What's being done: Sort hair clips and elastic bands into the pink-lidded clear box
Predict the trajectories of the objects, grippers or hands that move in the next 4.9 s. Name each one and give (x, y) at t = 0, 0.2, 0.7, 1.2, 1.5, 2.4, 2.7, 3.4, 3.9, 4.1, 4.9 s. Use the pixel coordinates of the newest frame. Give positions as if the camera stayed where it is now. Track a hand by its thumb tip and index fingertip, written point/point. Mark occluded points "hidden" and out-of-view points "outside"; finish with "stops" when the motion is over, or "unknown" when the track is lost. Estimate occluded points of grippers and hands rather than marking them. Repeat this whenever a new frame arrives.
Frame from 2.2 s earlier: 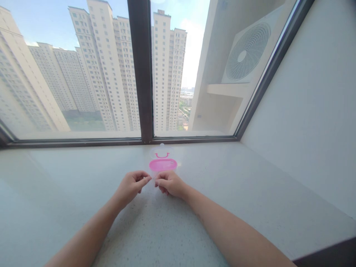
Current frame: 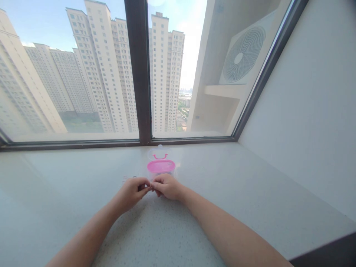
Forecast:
small pale elastic band: (151, 185) (152, 184) (152, 184) (152, 183) (151, 184) (173, 164) (172, 164) (174, 161) (175, 160) (173, 162) (170, 165)
small pink elastic band: hidden hidden hidden hidden hidden (124, 181) (124, 181) (124, 181) (125, 180) (124, 180) (145, 182)
left hand: (153, 188)/(151, 193) (153, 188)/(150, 192) (153, 186)/(152, 191) (153, 184)/(152, 190) (152, 185)/(153, 187) (129, 171)/(127, 173) (128, 172)/(126, 174) (126, 179)/(128, 176) (126, 180)/(127, 178) (126, 178)/(126, 178) (144, 181)/(146, 182)
right hand: (152, 185)/(153, 192) (152, 185)/(155, 192) (151, 183)/(153, 184) (152, 186)/(152, 185) (150, 187)/(152, 185) (173, 166)/(172, 167) (171, 165)/(171, 168) (176, 160)/(173, 165) (176, 160)/(174, 163) (175, 162)/(172, 164) (150, 194)/(152, 189)

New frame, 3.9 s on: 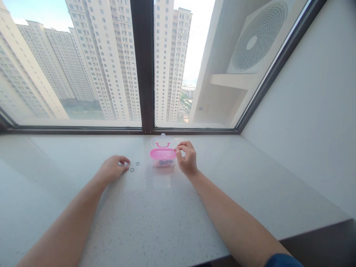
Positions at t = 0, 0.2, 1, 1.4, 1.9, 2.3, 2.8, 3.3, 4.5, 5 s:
small pink elastic band: (127, 165) (127, 165) (147, 168) (151, 172) (151, 173) (151, 174) (152, 176) (153, 175) (153, 173) (153, 172)
left hand: (128, 166)/(129, 164) (128, 164)/(129, 164) (146, 167)/(147, 168) (149, 174)/(150, 177) (149, 173)/(150, 176) (149, 174)/(150, 176) (150, 177)/(150, 179) (151, 176)/(153, 179) (152, 172)/(152, 173) (154, 171)/(150, 172)
right hand: (178, 149)/(175, 152) (177, 150)/(174, 153) (151, 179)/(153, 175) (152, 177)/(151, 176) (152, 180)/(151, 181) (152, 178)/(149, 179) (152, 182)/(152, 181) (154, 181)/(154, 181) (154, 174)/(153, 179) (155, 172)/(154, 178)

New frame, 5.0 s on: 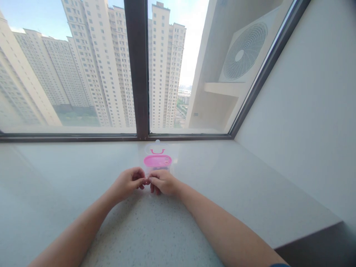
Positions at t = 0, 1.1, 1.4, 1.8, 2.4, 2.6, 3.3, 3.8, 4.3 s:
left hand: (149, 180)/(145, 180) (147, 183)/(148, 185) (147, 182)/(146, 187) (147, 183)/(146, 188) (149, 180)/(147, 186) (150, 179)/(148, 185) (148, 176)/(147, 181) (147, 174)/(145, 178) (145, 173)/(144, 177)

